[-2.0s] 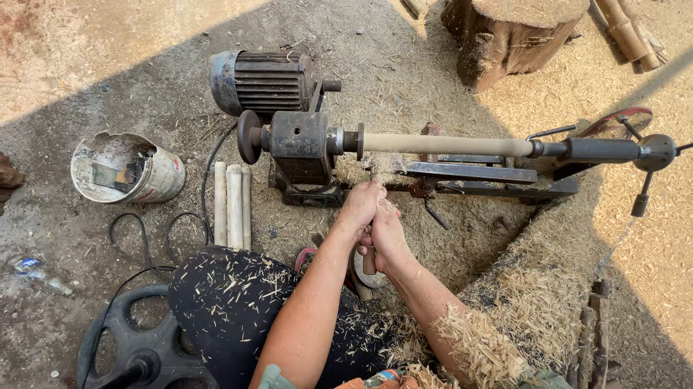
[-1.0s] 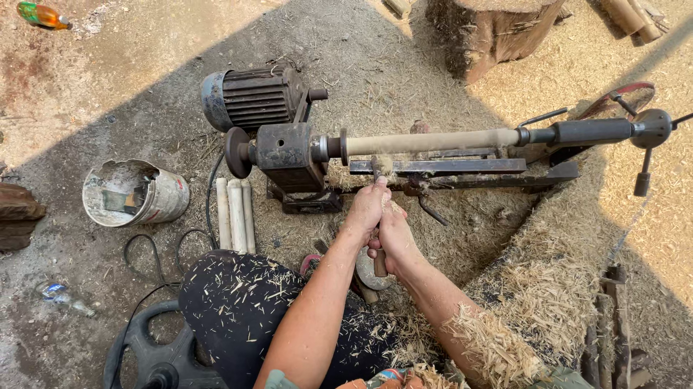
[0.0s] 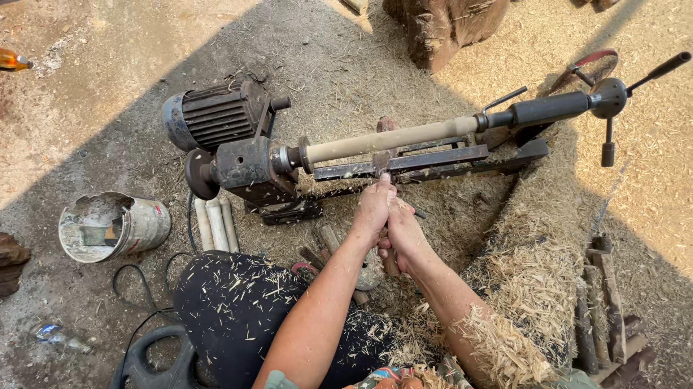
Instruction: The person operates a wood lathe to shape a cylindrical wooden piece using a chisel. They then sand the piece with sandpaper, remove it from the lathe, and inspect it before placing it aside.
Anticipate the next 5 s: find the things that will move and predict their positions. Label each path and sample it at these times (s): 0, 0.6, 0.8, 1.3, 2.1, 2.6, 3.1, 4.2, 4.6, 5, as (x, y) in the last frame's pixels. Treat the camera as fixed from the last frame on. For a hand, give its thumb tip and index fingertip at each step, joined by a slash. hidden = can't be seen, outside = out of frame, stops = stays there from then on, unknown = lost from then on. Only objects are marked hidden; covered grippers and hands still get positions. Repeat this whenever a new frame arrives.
wide chisel with wooden handle: (387, 214) (434, 212) (441, 210) (459, 211) (437, 212) (407, 214) (387, 217) (353, 215) stops
left hand: (384, 175)/(394, 197) (428, 171)/(440, 190) (433, 171)/(446, 189) (453, 173)/(463, 194) (430, 175)/(442, 195) (401, 181)/(413, 197) (385, 180)/(396, 200) (350, 178)/(360, 197) stops
right hand: (393, 198)/(381, 214) (440, 190)/(428, 209) (447, 189)/(434, 208) (464, 193)/(452, 207) (438, 194)/(427, 213) (412, 198)/(398, 217) (387, 199)/(375, 217) (357, 196)/(342, 220) (356, 198)/(343, 222) (357, 203)/(346, 221)

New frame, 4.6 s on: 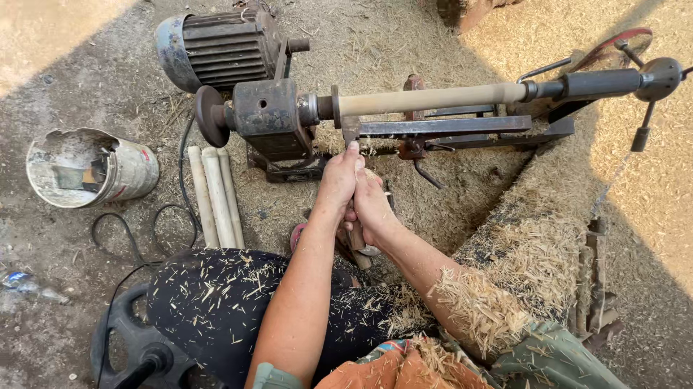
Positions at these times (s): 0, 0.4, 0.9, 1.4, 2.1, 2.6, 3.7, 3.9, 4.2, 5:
wide chisel with wooden handle: (354, 184) (355, 185) (355, 184) (352, 185) (358, 184) (363, 184) (397, 183) (411, 181) (432, 181) (472, 181)
left hand: (352, 145)/(361, 165) (354, 145)/(364, 165) (358, 154)/(361, 157) (357, 163)/(361, 168) (356, 150)/(365, 157) (365, 147)/(373, 162) (399, 158)/(402, 162) (406, 142)/(410, 170) (425, 140)/(429, 165) (465, 138)/(468, 161)
right hand: (362, 164)/(344, 189) (361, 169)/(347, 188) (356, 170)/(343, 183) (356, 176)/(343, 189) (360, 174)/(347, 190) (366, 182)/(364, 184) (402, 177)/(388, 186) (414, 182)/(402, 188) (433, 175)/(419, 183) (475, 177)/(460, 181)

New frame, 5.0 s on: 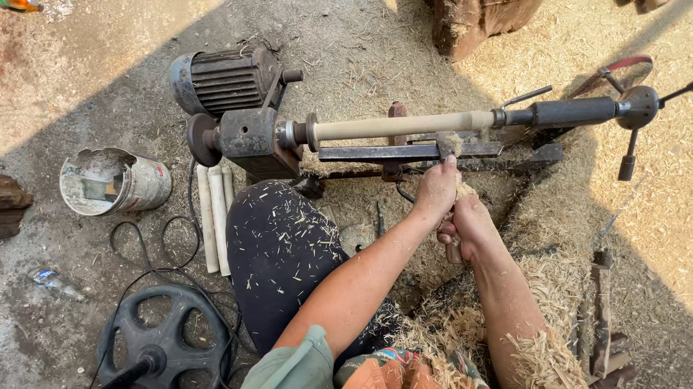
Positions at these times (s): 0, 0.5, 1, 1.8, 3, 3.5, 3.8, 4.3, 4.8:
wide chisel with wooden handle: (450, 197) (461, 198) (441, 199) (403, 201) hidden (372, 237) stops
red-handled pointed chisel: hidden hidden hidden hidden hidden hidden (350, 214) (353, 187) (357, 185)
left hand: (450, 155)/(457, 177) (456, 157)/(468, 177) (434, 162)/(446, 183) (395, 160)/(404, 179) (345, 196)/(339, 207) (363, 206)/(356, 214) (350, 198)/(343, 224) (347, 163)/(361, 173) (346, 161)/(355, 173)
right hand: (460, 193)/(445, 197) (464, 179)/(448, 197) (442, 183)/(426, 200) (397, 180)/(384, 198) (315, 230)/(325, 235) (316, 222)/(315, 231) (349, 200)/(337, 208) (355, 174)/(351, 193) (358, 167)/(361, 189)

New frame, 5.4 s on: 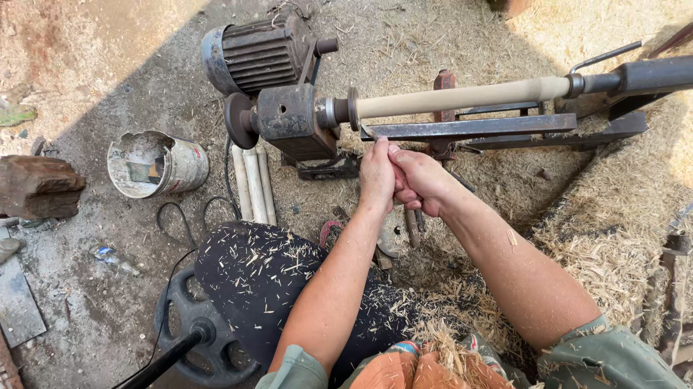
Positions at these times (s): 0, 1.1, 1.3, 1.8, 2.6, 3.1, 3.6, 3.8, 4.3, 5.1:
red-handled pointed chisel: (394, 164) (377, 166) (381, 164) (391, 166) (382, 171) (411, 162) (407, 161) stops
left hand: (381, 138)/(397, 154) (371, 140)/(386, 152) (381, 135)/(395, 147) (406, 130)/(417, 145) (390, 132)/(402, 145) (392, 141)/(408, 149) (381, 135)/(402, 143) (385, 133)/(398, 144) (388, 131)/(409, 157) (386, 127)/(393, 152)
right hand: (393, 148)/(393, 170) (428, 155)/(430, 164) outside outside (688, 69)/(677, 104) (474, 156)/(464, 175) (396, 149)/(401, 171) (399, 147)/(398, 170) (398, 146)/(410, 171) (397, 144)/(402, 174)

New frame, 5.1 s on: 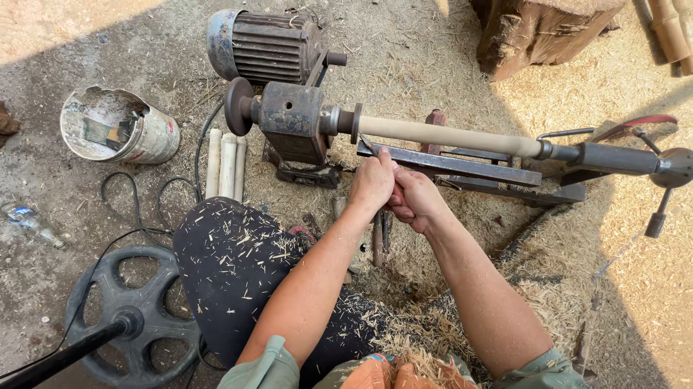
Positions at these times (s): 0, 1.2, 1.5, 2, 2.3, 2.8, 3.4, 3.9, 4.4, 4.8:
red-handled pointed chisel: (390, 180) (391, 181) (417, 220) (404, 247) stops
sandpaper strip: hidden hidden hidden hidden hidden hidden (500, 276) (499, 283) (497, 258) (449, 202)
metal tool rest with locking lever: (449, 165) (449, 165) (449, 165) (449, 165) (440, 166) (455, 204) stops
left hand: (385, 146)/(383, 171) (392, 148)/(386, 172) (411, 188)/(388, 218) (399, 196)/(380, 224) (383, 195)/(364, 205) (351, 236)/(350, 234) (427, 280)/(439, 274) (500, 267)/(495, 263) (507, 237)/(496, 233) (458, 111)/(435, 109)
right hand: (395, 163)/(396, 190) (401, 168)/(394, 192) (410, 212)/(421, 230) (414, 189)/(411, 203) (412, 202)/(426, 217) (450, 365)/(433, 328) (495, 287)/(503, 284) (528, 263)/(528, 255) (489, 280)/(503, 253) (465, 223)/(448, 224)

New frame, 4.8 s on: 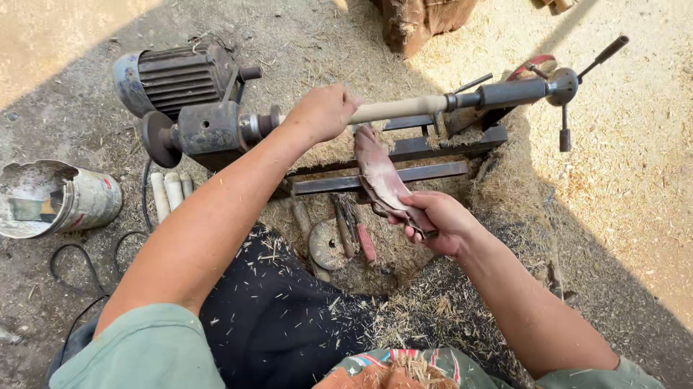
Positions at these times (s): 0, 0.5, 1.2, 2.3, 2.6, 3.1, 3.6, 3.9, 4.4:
sandpaper strip: (383, 182) (360, 136) (318, 119) (411, 107) (415, 108) (394, 109) (364, 115) (347, 121) (339, 125)
left hand: (362, 98)/(345, 102) (358, 97)/(360, 113) (324, 81)/(321, 87) (427, 81)/(419, 81) (433, 81)/(424, 82) (409, 82)/(399, 82) (377, 82)/(368, 82) (360, 86)/(350, 84) (352, 91)/(335, 93)
right hand: (402, 195)/(390, 202) (373, 142)/(361, 143) (323, 144)/(322, 150) (421, 132)/(418, 135) (426, 132)/(422, 136) (402, 131)/(399, 137) (371, 137)/(369, 145) (351, 146)/(350, 155) (347, 148)/(342, 149)

